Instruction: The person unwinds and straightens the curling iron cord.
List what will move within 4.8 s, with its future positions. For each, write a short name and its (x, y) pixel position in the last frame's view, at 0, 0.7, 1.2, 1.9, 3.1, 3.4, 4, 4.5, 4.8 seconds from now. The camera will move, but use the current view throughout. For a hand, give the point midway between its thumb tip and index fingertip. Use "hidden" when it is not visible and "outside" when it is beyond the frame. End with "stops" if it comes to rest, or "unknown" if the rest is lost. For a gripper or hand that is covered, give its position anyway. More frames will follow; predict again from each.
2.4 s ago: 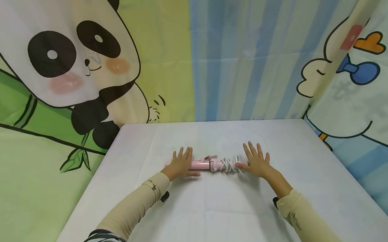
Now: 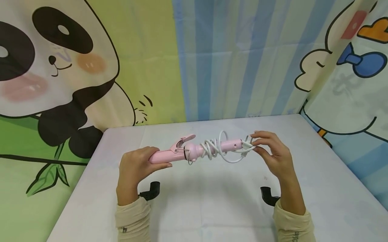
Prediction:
pink curling iron with white cord: (189, 152) (188, 154) (188, 152) (187, 147) (185, 147) (184, 146) (187, 147) (181, 146) (180, 145)
left hand: (162, 163) (161, 162) (161, 162) (158, 158) (158, 159) (157, 158) (159, 158) (153, 158) (152, 158)
right hand: (254, 149) (254, 149) (254, 149) (250, 140) (247, 147) (246, 147) (247, 144) (249, 142) (247, 149)

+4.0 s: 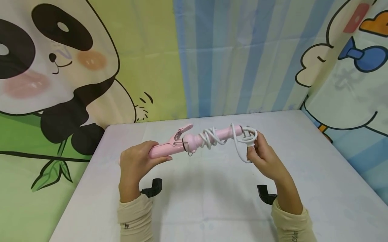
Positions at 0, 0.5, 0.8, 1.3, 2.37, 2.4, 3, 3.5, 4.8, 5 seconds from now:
pink curling iron with white cord: (187, 143) (181, 142) (180, 141) (187, 146) (189, 138) (189, 138) (191, 141) (186, 142) (177, 139) (180, 143)
left hand: (160, 155) (154, 155) (153, 154) (159, 157) (161, 151) (161, 151) (165, 153) (160, 153) (150, 151) (153, 153)
right hand: (246, 141) (249, 139) (246, 145) (258, 138) (257, 143) (252, 143) (234, 143) (247, 135) (268, 132) (273, 129)

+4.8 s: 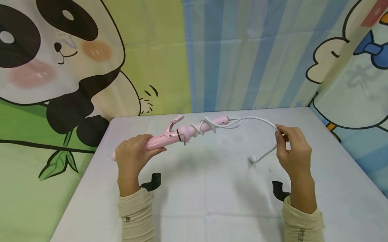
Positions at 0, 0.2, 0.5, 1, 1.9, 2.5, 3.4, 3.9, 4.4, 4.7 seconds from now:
pink curling iron with white cord: (183, 134) (186, 139) (191, 142) (177, 125) (190, 131) (188, 132) (193, 131) (194, 137) (197, 153) (188, 133)
left hand: (155, 146) (159, 148) (162, 149) (152, 141) (163, 143) (161, 144) (165, 143) (166, 148) (168, 155) (162, 146)
right hand: (278, 130) (283, 127) (287, 125) (297, 126) (242, 138) (253, 132) (255, 133) (262, 131) (270, 129) (251, 145)

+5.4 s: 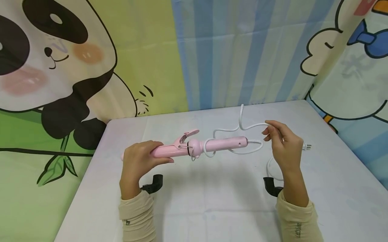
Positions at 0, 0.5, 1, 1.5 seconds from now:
pink curling iron with white cord: (192, 148) (180, 129) (183, 135) (193, 150)
left hand: (165, 156) (157, 145) (158, 149) (166, 157)
right hand: (266, 125) (247, 156) (246, 150) (271, 124)

